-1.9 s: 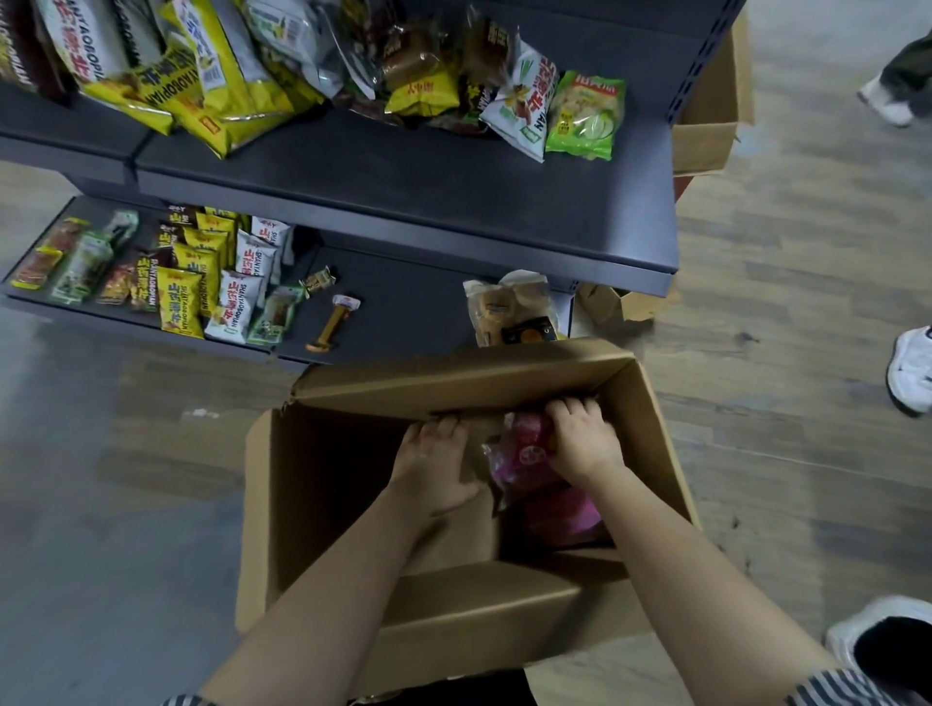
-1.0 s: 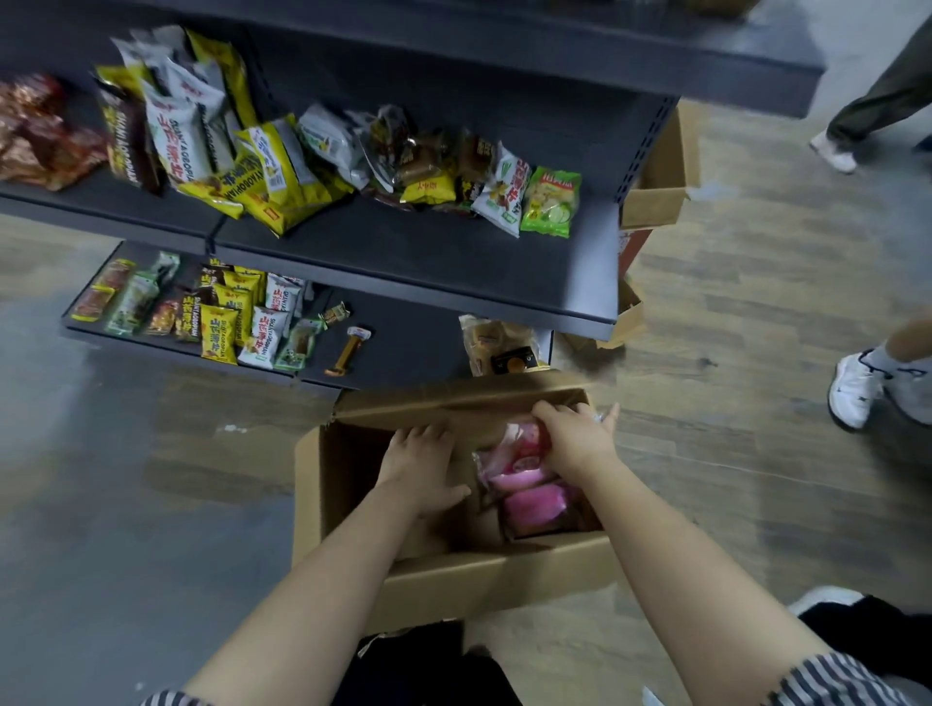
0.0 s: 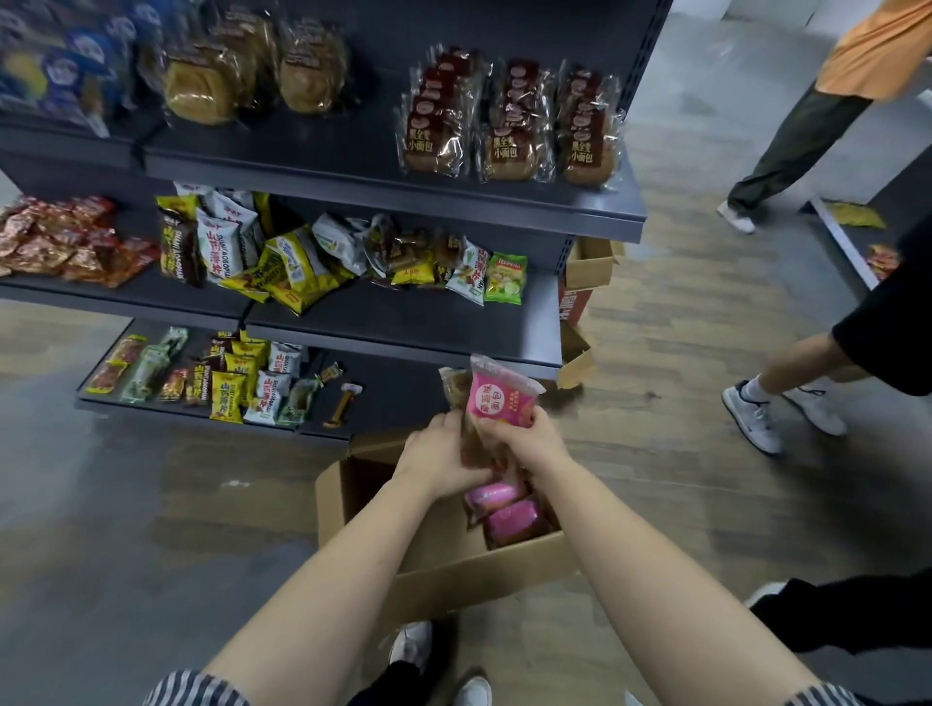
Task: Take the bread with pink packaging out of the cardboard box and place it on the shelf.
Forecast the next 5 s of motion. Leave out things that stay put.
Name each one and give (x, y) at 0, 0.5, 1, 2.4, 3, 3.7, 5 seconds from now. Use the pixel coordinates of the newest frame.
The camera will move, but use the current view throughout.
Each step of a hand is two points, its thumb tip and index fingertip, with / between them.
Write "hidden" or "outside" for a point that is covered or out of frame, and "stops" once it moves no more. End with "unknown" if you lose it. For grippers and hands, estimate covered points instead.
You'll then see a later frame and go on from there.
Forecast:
bread in pink packaging: (498, 406) (472, 408) (468, 450) (96, 504) outside outside outside
left hand: (494, 469)/(466, 417) (462, 453)/(439, 396) (451, 473)/(453, 412) (139, 525)/(139, 437) outside outside outside
right hand: (474, 423)/(498, 410) (476, 432)/(528, 375) (485, 473)/(478, 389) (222, 483)/(199, 407) (34, 426)/(24, 349) outside outside

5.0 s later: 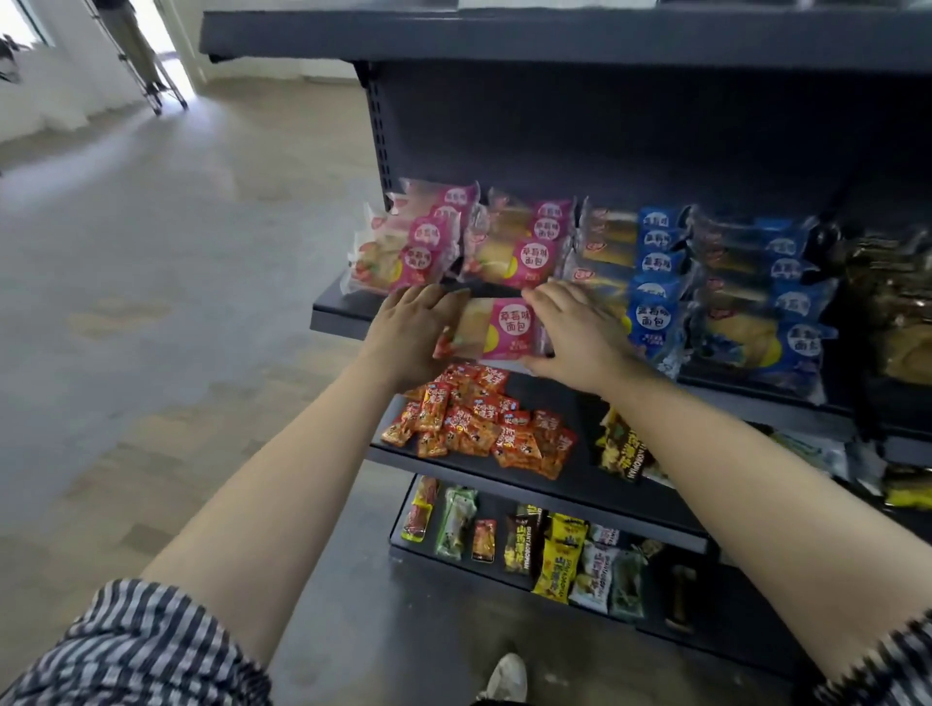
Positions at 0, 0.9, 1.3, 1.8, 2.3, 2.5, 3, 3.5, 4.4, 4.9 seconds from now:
bread in pink packaging: (492, 329) (491, 255) (484, 254) (483, 253) (479, 249) (473, 249) (462, 250) (462, 250) hidden hidden
left hand: (455, 356)/(464, 287) (482, 291)/(499, 239) (466, 300)/(488, 252) (480, 293)/(495, 230) (479, 293)/(495, 232) (479, 295)/(493, 231) (514, 314)/(528, 237) (657, 399)/(707, 324) outside outside
right hand: (517, 359)/(527, 284) (523, 312)/(539, 245) (529, 311)/(545, 250) (528, 310)/(544, 252) (528, 311)/(543, 248) (525, 316)/(546, 246) (538, 326)/(583, 259) (689, 415)/(746, 367) outside outside

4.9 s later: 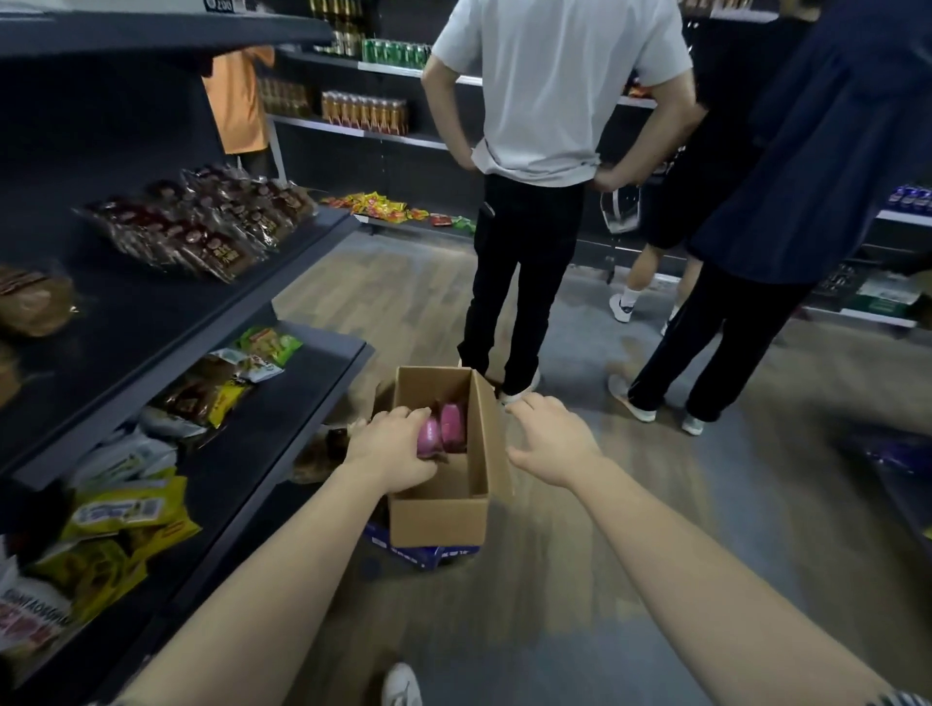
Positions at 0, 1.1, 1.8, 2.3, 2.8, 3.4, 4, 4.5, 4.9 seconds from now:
left hand: (437, 459)/(431, 400) (427, 340)/(411, 313) (425, 377)/(389, 365) (411, 375)/(374, 363) (442, 376)/(401, 372) (457, 406)/(422, 416) (439, 448)/(409, 458) (435, 453)/(406, 462) (448, 430)/(416, 440)
right hand: (505, 444)/(506, 404) (474, 322)/(458, 300) (469, 339)/(440, 334) (449, 344)/(418, 339) (462, 342)/(431, 340) (457, 374)/(431, 375) (441, 426)/(418, 428) (435, 433)/(414, 437) (441, 410)/(415, 412)

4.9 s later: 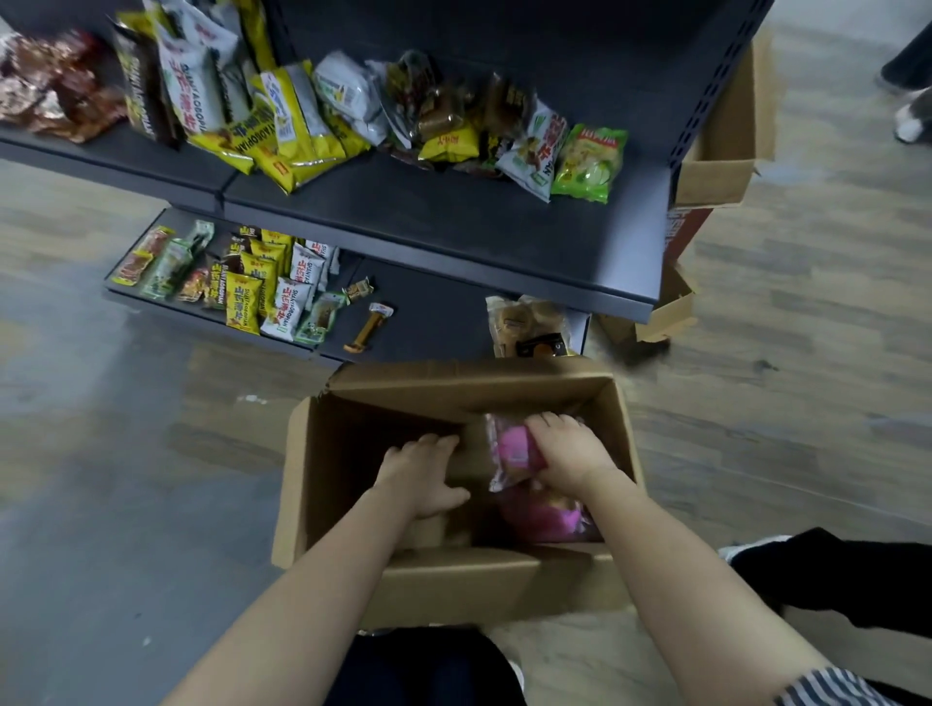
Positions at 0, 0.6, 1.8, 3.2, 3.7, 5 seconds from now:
bread in pink packaging: (520, 450) (567, 440) (533, 381) (540, 392) (545, 356) outside
left hand: (467, 490)/(455, 432) (506, 503)/(563, 369) (535, 338)/(503, 373) (525, 352)/(514, 363) (492, 426)/(496, 277) outside
right hand: (541, 478)/(530, 427) (570, 491)/(566, 417) (598, 452)/(568, 309) (598, 403)/(567, 294) (587, 410)/(578, 284) outside

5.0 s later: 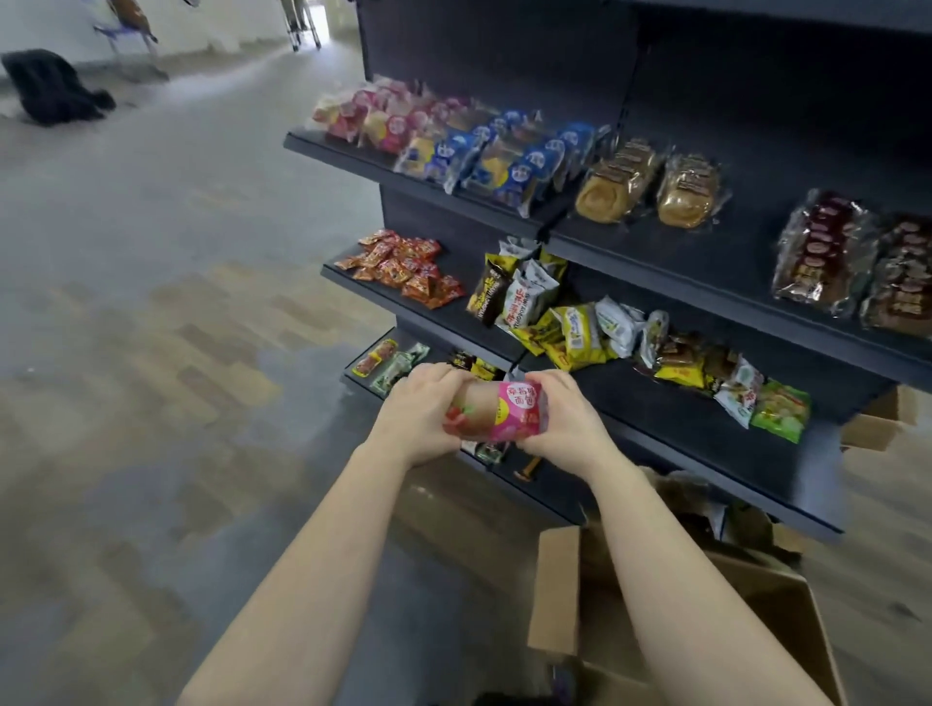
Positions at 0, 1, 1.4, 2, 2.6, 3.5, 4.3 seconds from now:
bread in pink packaging: (495, 410) (387, 276) (335, 239) (331, 194) (349, 147) stops
left hand: (460, 439)/(470, 379) (341, 274)/(351, 231) (275, 226)/(292, 189) (270, 178)/(287, 143) (304, 131)/(316, 96) (310, 111)/(331, 93) (330, 95)/(334, 98)
right hand: (515, 439)/(526, 376) (383, 269)/(397, 229) (321, 230)/(336, 193) (305, 184)/(326, 153) (328, 134)/(344, 99) stops

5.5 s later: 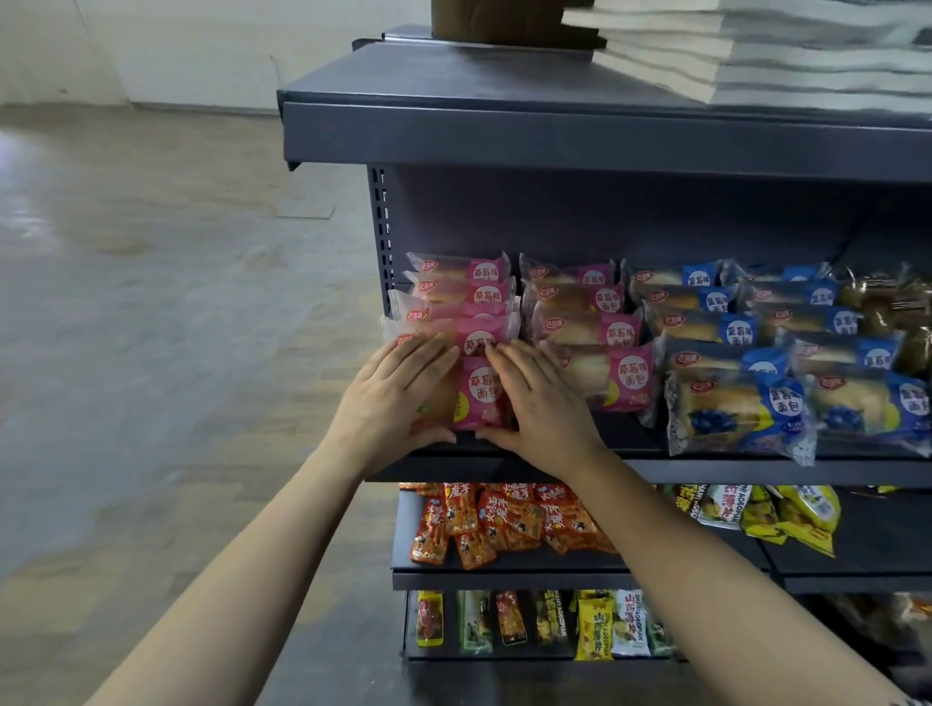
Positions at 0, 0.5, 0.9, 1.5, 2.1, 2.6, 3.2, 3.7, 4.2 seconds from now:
bread in pink packaging: (453, 395) (454, 397) (456, 399) (424, 392) (424, 392) hidden hidden hidden hidden
left hand: (462, 435)/(448, 349) (460, 435)/(447, 348) (466, 447)/(449, 352) (547, 452)/(535, 352) (845, 593)/(868, 479) outside outside outside outside
right hand: (476, 433)/(496, 347) (469, 439)/(497, 347) (478, 448)/(506, 352) (547, 444)/(583, 369) (889, 599)/outside outside outside outside outside

